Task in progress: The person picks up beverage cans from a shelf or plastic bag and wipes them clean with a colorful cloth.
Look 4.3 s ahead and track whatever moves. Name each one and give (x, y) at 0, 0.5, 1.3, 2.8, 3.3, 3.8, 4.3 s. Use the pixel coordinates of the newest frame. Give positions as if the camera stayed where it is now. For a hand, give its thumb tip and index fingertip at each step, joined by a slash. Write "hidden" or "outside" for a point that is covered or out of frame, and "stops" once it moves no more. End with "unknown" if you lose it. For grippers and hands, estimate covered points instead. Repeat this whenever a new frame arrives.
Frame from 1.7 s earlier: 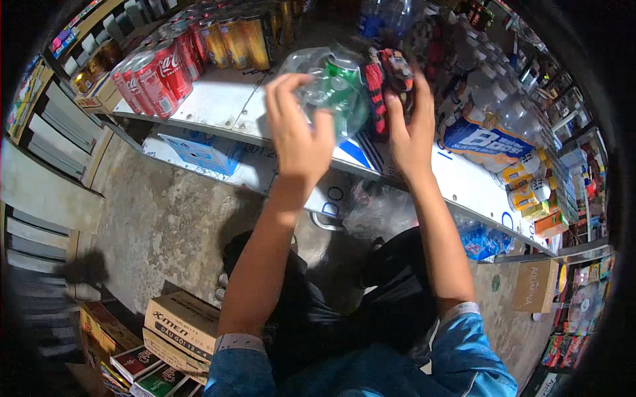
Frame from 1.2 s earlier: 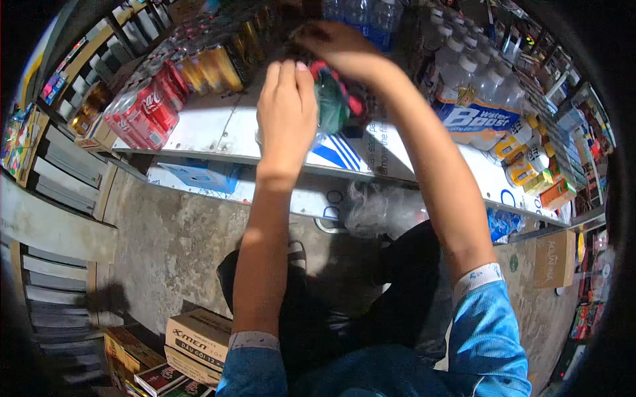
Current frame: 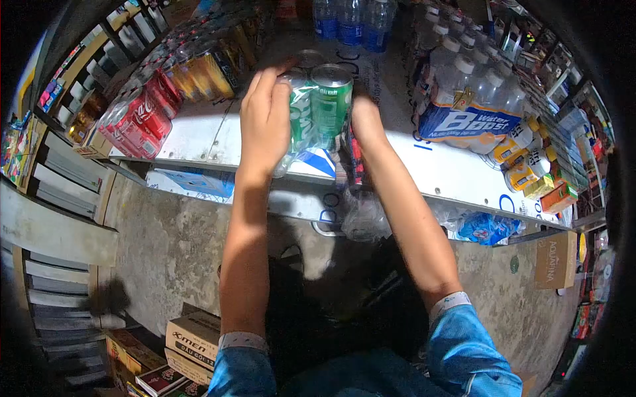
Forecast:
plastic-wrapped pack of green Sprite cans: (316, 107) (318, 112) (309, 112) (274, 118) (274, 122) (273, 129) (265, 122)
colorful patterned cloth: (354, 154) (354, 158) (351, 162) (343, 156) (335, 140) (325, 143) (328, 152)
left hand: (282, 81)/(289, 66) (290, 80)/(285, 79) (322, 86)/(304, 57) (229, 67)/(252, 72) (240, 66)/(244, 74) (309, 78)/(265, 84) (300, 77)/(278, 86)
right hand: (356, 73)/(340, 73) (349, 103)/(345, 106) (333, 115)/(330, 110) (323, 99)/(323, 112) (335, 74)/(325, 68) (321, 80)/(320, 66) (316, 97)/(313, 87)

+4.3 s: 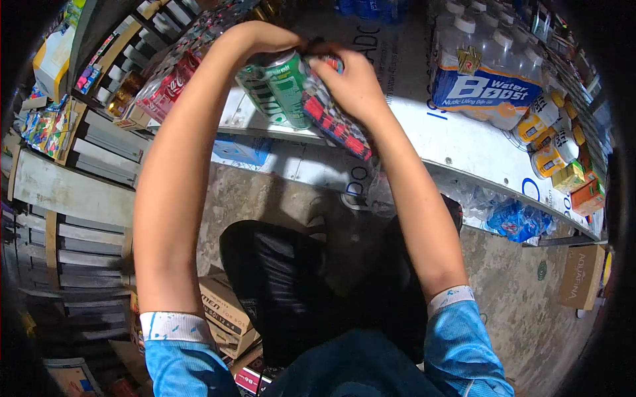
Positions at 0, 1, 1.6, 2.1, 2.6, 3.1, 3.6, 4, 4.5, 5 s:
plastic-wrapped pack of green Sprite cans: (276, 89) (291, 86) (183, 163) (202, 245) (221, 252) (233, 261) (241, 267) (247, 263) (235, 265) (215, 269)
colorful patterned cloth: (330, 114) (351, 114) (344, 113) (203, 233) (214, 235) (206, 243) (207, 247) (207, 243) (211, 241) (212, 208)
left hand: (305, 47)/(289, 58) (275, 39)/(264, 33) (143, 110)/(151, 123) (185, 230)/(184, 231) (205, 242)/(201, 248) (216, 257)/(215, 258) (223, 266)/(223, 266) (226, 253)/(223, 250) (226, 250)/(219, 260) (177, 199)/(166, 191)
right hand: (314, 63)/(314, 55) (350, 65)/(343, 54) (336, 61)/(328, 52) (187, 213)/(181, 203) (204, 224)/(202, 219) (200, 233)/(198, 229) (200, 238)/(198, 234) (199, 235)/(196, 227) (199, 228)/(198, 221) (204, 184)/(201, 172)

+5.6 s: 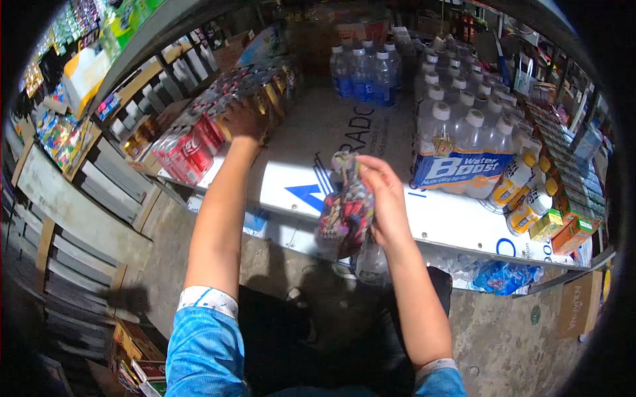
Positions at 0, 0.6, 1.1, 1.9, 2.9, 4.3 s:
colorful patterned cloth: (346, 208) (347, 201) (344, 212) (228, 212) (297, 151) (254, 197)
six-pack of gold Sting cans: (243, 119) (248, 124) (286, 185) (289, 156) (277, 182) (316, 149)
left hand: (260, 109)/(241, 97) (247, 114)/(242, 107) (269, 218)/(274, 178) (299, 220)/(268, 184) (265, 209)/(215, 172) (238, 211)/(219, 172)
right hand: (362, 168)/(355, 160) (352, 170)/(346, 162) (360, 172)/(353, 165) (235, 214)/(218, 183) (299, 126)/(303, 115) (237, 173)/(226, 160)

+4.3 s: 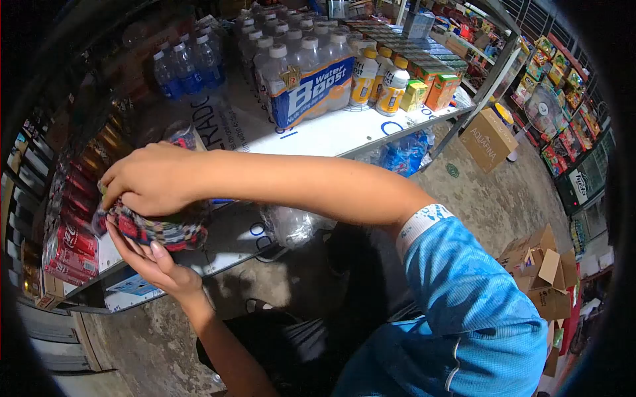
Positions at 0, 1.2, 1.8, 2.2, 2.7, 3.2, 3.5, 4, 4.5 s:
colorful patterned cloth: (154, 220) (161, 210) (156, 204) (160, 193) (159, 200) (142, 220) (186, 149) (150, 211) (158, 177)
six-pack of gold Sting cans: (181, 144) hidden (166, 230) (171, 223) (180, 214) (157, 216) (143, 217) (137, 227) (144, 204)
left hand: (149, 241)/(108, 220) (154, 244)/(113, 220) (161, 245)/(107, 226) (165, 239)/(113, 221) (175, 236)/(122, 218) (180, 235)/(121, 224) (174, 235)/(117, 222) (162, 230)/(110, 222) (173, 219)/(113, 215)
right hand: (125, 205)/(108, 202) (137, 192)/(127, 184) (127, 179)/(131, 162) (134, 165)/(153, 155) (133, 172)/(143, 157) (137, 211)/(119, 192) (159, 131)/(157, 124) (127, 214)/(116, 190) (168, 206)/(152, 178)

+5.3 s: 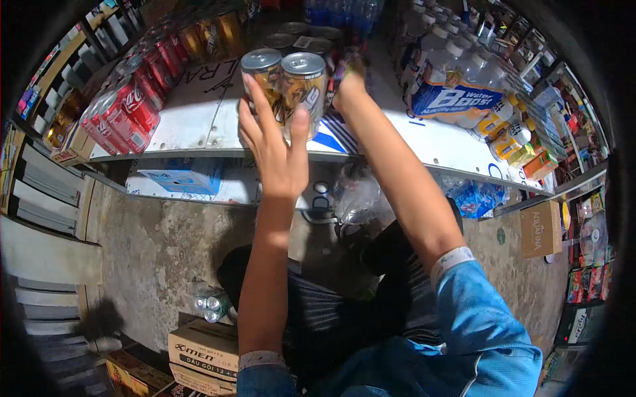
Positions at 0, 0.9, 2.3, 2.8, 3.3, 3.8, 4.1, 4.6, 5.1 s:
colorful patterned cloth: (348, 71) (329, 91) (333, 133) (343, 136) (349, 141) (353, 131) (341, 113) (340, 106) (351, 111)
six-pack of gold Sting cans: (290, 81) (304, 73) (288, 88) (290, 90) (290, 90) (292, 89) (292, 91) (300, 78) (297, 81)
left hand: (297, 108)/(246, 80) (327, 131)/(257, 96) (273, 110)/(225, 97) (274, 111)/(227, 96) (277, 111)/(228, 97) (342, 137)/(269, 112) (258, 90)/(239, 74) (320, 106)/(292, 62) (325, 109)/(294, 69)
right hand: (341, 49)/(326, 54) (353, 68)/(341, 77) (350, 95)/(363, 89) (351, 100)/(355, 91) (353, 92)/(350, 85) (352, 49)/(322, 63) (352, 92)/(337, 93) (349, 64)/(314, 69) (320, 78)/(301, 77)

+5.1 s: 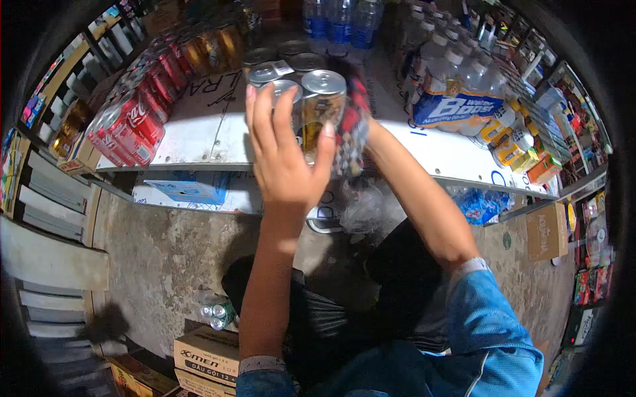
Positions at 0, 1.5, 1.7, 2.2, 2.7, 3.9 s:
colorful patterned cloth: (352, 124) (312, 122) (315, 133) (346, 121) (334, 143) (297, 136)
six-pack of gold Sting cans: (294, 99) (279, 87) (295, 89) (294, 80) (274, 100) (223, 149)
left hand: (323, 126)/(291, 88) (305, 96)/(263, 92) (303, 91)/(262, 91) (332, 89)/(266, 76) (285, 109)/(234, 77) (259, 166)/(161, 147)
right hand: (320, 91)/(302, 90) (307, 82)/(292, 68) (295, 33)/(274, 37) (306, 142)/(310, 120) (314, 96)/(316, 65) (320, 74)/(294, 71)

